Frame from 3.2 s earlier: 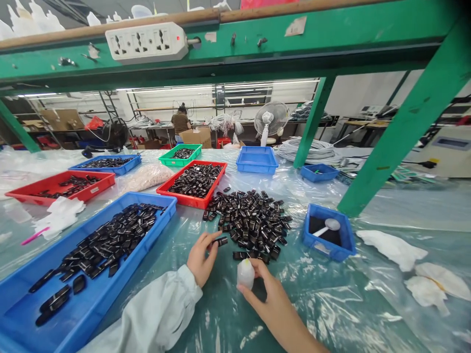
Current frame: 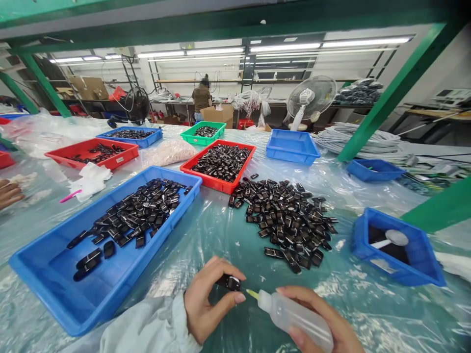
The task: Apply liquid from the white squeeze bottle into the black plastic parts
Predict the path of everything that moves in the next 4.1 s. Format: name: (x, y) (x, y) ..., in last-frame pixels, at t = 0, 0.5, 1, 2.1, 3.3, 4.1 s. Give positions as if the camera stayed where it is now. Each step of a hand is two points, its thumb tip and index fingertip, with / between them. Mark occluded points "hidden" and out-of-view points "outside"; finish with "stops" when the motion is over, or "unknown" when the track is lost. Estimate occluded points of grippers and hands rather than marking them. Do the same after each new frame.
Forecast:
small black plastic part: (230, 282) (232, 297) (234, 302) (237, 297) stops
left hand: (246, 290)/(244, 282) (255, 312)/(250, 296) (256, 317)/(251, 299) (253, 311)/(250, 301) (241, 300)/(252, 281) (241, 299)/(252, 283)

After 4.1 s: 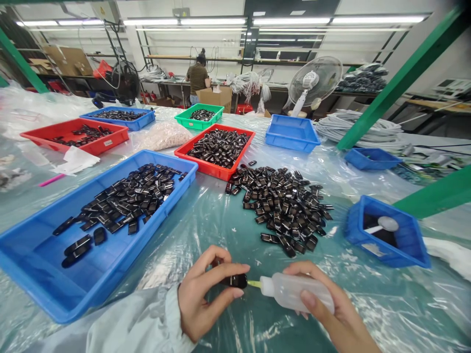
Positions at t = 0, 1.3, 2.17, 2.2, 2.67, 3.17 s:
white squeeze bottle with yellow nozzle: (297, 292) (284, 249) stops
small black plastic part: (235, 279) (230, 273) (242, 304) (242, 307) (241, 314) hidden
left hand: (237, 283)/(248, 268) (230, 277)/(243, 267) (244, 311)/(259, 296) (244, 314)/(259, 298) (251, 334)/(257, 310) (185, 235)/(176, 202)
right hand: (300, 281)/(287, 277) (264, 272)/(254, 265) (255, 302)/(255, 306) (255, 303)/(255, 306) (251, 314)/(252, 307) (286, 264)/(298, 233)

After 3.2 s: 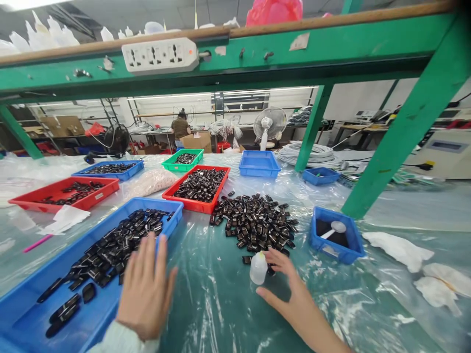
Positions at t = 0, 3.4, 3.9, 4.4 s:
left hand: (173, 267)/(164, 238) (227, 232)/(225, 228) (210, 210)/(212, 201) (218, 279)/(225, 264)

